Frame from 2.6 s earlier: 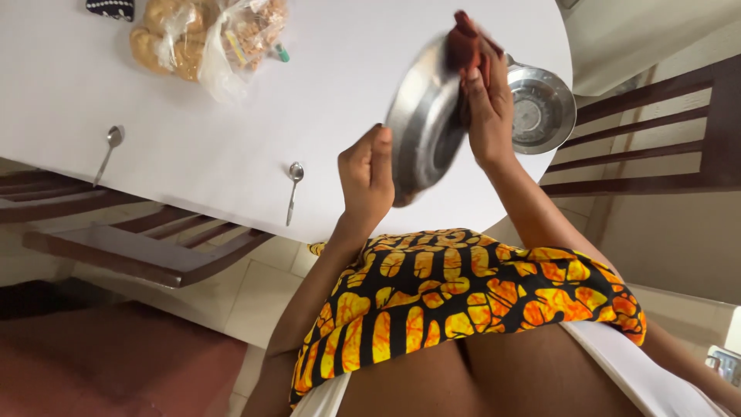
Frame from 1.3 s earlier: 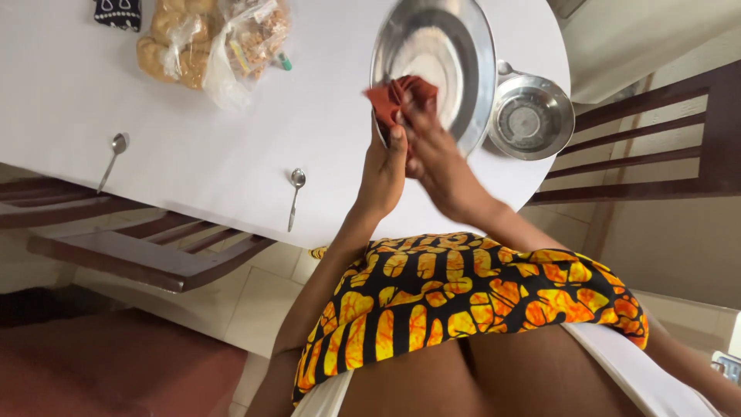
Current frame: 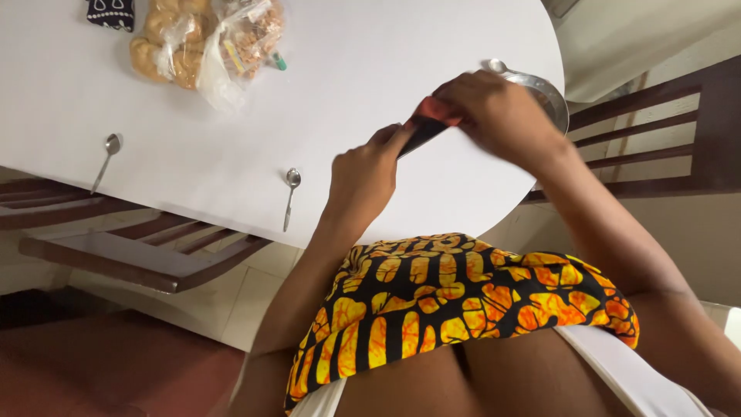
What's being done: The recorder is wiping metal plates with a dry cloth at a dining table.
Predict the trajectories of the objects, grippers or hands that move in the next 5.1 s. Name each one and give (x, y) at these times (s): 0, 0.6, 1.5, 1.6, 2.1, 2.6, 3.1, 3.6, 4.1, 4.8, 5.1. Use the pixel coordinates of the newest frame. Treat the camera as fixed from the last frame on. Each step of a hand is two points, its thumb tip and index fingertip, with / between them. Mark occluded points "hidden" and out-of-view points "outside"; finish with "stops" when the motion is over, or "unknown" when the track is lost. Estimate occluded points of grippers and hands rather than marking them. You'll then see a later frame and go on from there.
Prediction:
large steel plate: (424, 131) (425, 76) (435, 55) (424, 65) (434, 140) (436, 84) (423, 138) (413, 54) (440, 117) (447, 147) (429, 82)
reddish-brown cloth: (435, 111) (436, 146) (448, 126) (430, 146) (453, 109) (437, 152) (468, 101) (446, 135) (492, 112) (465, 115) (442, 143)
left hand: (394, 153)/(411, 125) (378, 121)/(374, 105) (393, 105)/(387, 88) (383, 116)/(375, 98) (420, 138)/(432, 108) (385, 119)/(381, 88) (412, 122)/(416, 101) (372, 102)/(355, 82) (411, 123)/(412, 100) (437, 150)/(427, 133) (380, 118)/(372, 99)
right hand: (450, 111)/(440, 98) (444, 123)/(435, 123) (455, 99)/(451, 100) (436, 119)/(430, 117) (454, 112)/(459, 105) (442, 130)/(435, 125) (457, 113)/(472, 98) (441, 116)/(441, 121) (467, 108)/(469, 114) (462, 118)/(465, 107) (443, 116)/(441, 119)

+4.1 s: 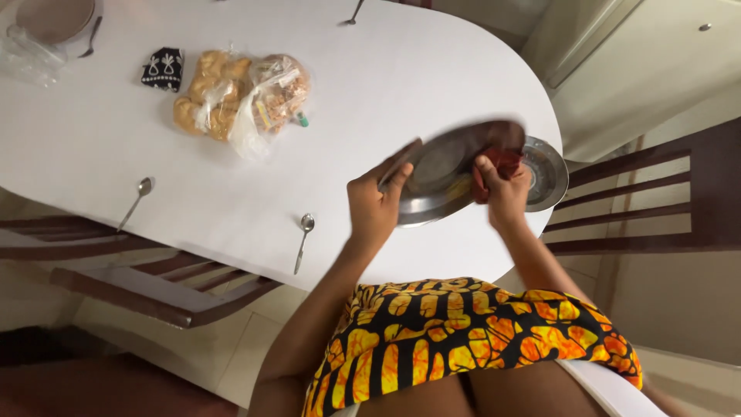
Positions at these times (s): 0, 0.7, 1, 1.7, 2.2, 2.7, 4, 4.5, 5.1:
large steel plate: (448, 169) (453, 197) (438, 139) (433, 124) (444, 182) (456, 130) (459, 179) (444, 181) (448, 168)
reddish-brown cloth: (496, 167) (470, 169) (449, 192) (511, 129) (487, 135) (463, 190) (534, 144) (500, 140) (498, 188)
left hand: (421, 174)/(423, 154) (444, 199)/(436, 183) (395, 169)/(388, 152) (381, 150)/(384, 156) (424, 175)/(416, 127) (392, 172)/(404, 169) (415, 197)/(417, 191) (395, 187)/(387, 146) (407, 195)/(406, 178)
right hand: (473, 163)/(474, 168) (467, 171)/(470, 162) (450, 169)/(449, 171) (484, 131)/(484, 137) (495, 157)/(493, 144) (462, 170)/(467, 178) (494, 160)/(505, 151) (491, 158)/(493, 151) (477, 188)/(479, 186)

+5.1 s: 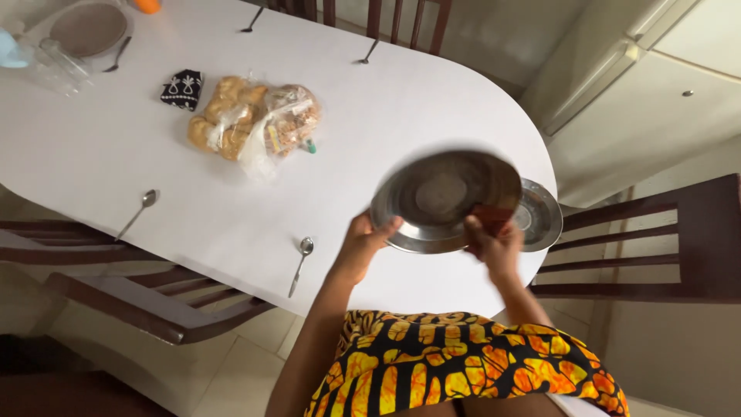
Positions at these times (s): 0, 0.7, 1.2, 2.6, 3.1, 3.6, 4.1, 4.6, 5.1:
large steel plate: (445, 198) (450, 198) (448, 187) (424, 197) (443, 229) (449, 228) (438, 227) (422, 212) (406, 219)
reddish-brown cloth: (491, 220) (498, 210) (487, 217) (400, 210) (406, 194) (421, 179) (450, 174) (448, 189) (407, 246)
left hand: (404, 221)/(404, 205) (403, 216)/(400, 196) (417, 230)/(422, 228) (400, 223)/(390, 200) (406, 226)/(405, 214) (405, 229)/(403, 215) (406, 229)/(402, 212) (396, 216)/(393, 203) (377, 226)/(374, 214)
right hand: (471, 219)/(473, 217) (480, 207)/(480, 211) (479, 204)/(487, 199) (413, 256)/(401, 248) (412, 238)/(407, 198) (432, 226)/(417, 192) (448, 223)/(443, 184) (449, 217)/(446, 184) (417, 261)/(427, 264)

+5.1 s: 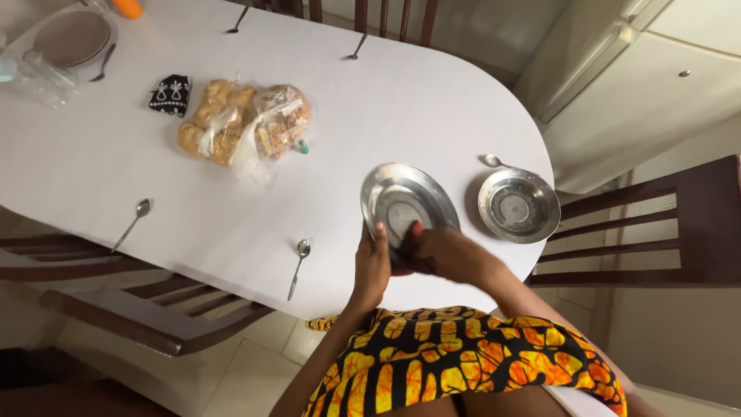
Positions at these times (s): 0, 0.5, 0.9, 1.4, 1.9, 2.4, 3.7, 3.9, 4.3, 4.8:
large steel plate: (409, 215) (438, 230) (445, 227) (416, 201) (410, 197) (421, 203) (457, 228) (462, 226) (448, 217) (431, 221)
reddish-brown cloth: (411, 243) (418, 206) (432, 198) (442, 176) (415, 246) (410, 237) (431, 144) (412, 174) (396, 177) (393, 175)
left hand: (380, 225)/(376, 212) (408, 227)/(397, 207) (420, 229)/(408, 203) (405, 218)/(387, 194) (399, 219)/(377, 191) (401, 219)/(387, 198) (399, 220)/(403, 235) (397, 209)/(406, 222) (387, 200)/(404, 210) (363, 210)/(370, 230)
right hand: (422, 257)/(433, 260) (429, 245)/(427, 247) (431, 237)/(423, 228) (435, 194)/(435, 166) (431, 258)/(426, 251) (415, 261)/(399, 240) (435, 193)/(421, 162) (425, 200)/(409, 176) (408, 211)/(405, 200) (410, 211)/(394, 195)

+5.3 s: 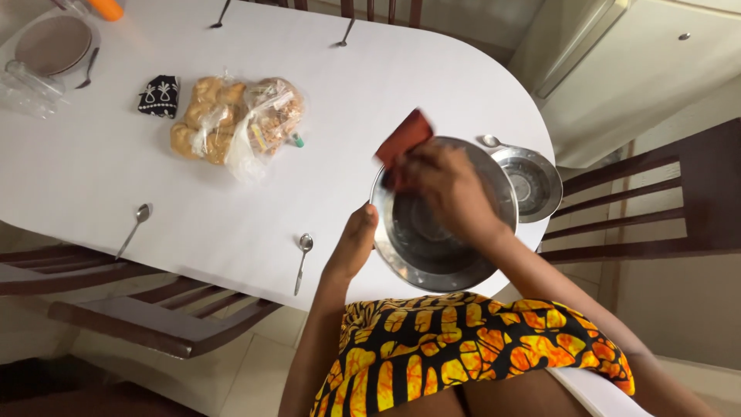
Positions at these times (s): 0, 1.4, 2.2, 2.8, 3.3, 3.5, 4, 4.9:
large steel plate: (445, 214) (393, 173) (437, 207) (419, 172) (405, 191) (422, 200) (439, 205) (435, 210)
reddish-brown cloth: (404, 144) (413, 216) (404, 176) (504, 173) (478, 159) (431, 158) (442, 188) (428, 201)
left hand: (368, 208)/(369, 229) (345, 185)/(354, 199) (393, 199)/(395, 217) (338, 195)/(336, 182) (389, 194)/(385, 213) (428, 214)/(413, 220) (437, 210)/(423, 225) (431, 219)/(416, 227)
right hand: (417, 189)/(400, 171) (439, 242)/(419, 238) (410, 222)/(401, 196) (490, 164)/(485, 153) (487, 164)/(491, 147) (438, 192)/(435, 182) (464, 150)/(454, 175) (443, 168)/(453, 188)

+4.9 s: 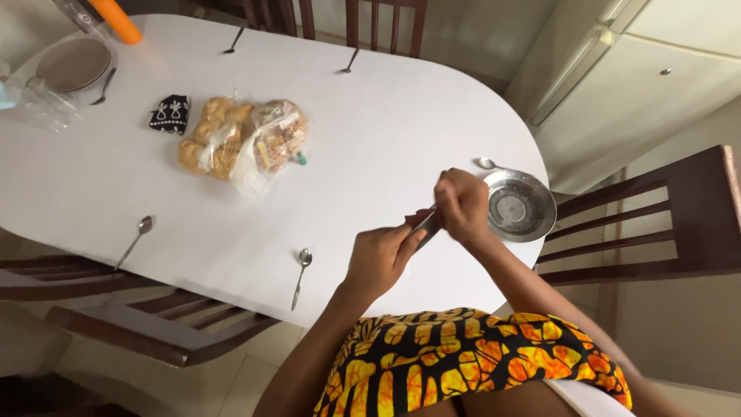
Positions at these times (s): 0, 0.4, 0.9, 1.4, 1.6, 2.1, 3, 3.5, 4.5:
large steel plate: (427, 226) (444, 221) (451, 220) (439, 224) (435, 224) (433, 214) (439, 219) (424, 209) (436, 213)
reddish-brown cloth: (421, 218) (446, 199) (469, 180) (463, 180) (473, 216) (478, 175) (469, 184) (467, 195) (468, 191)
left hand: (423, 234)/(410, 243) (416, 230)/(414, 229) (439, 247)/(434, 247) (422, 248)/(407, 259) (409, 233)/(405, 239) (404, 243)/(394, 258) (420, 236)/(413, 254) (389, 225)/(386, 251) (413, 233)/(410, 243)
right hand: (435, 186)/(446, 205) (489, 156)/(480, 186) (490, 165)/(479, 165) (471, 156)/(463, 183) (479, 169)/(461, 179) (489, 145)/(472, 179) (467, 152)/(458, 166) (469, 157)/(461, 170) (479, 153)/(473, 176)

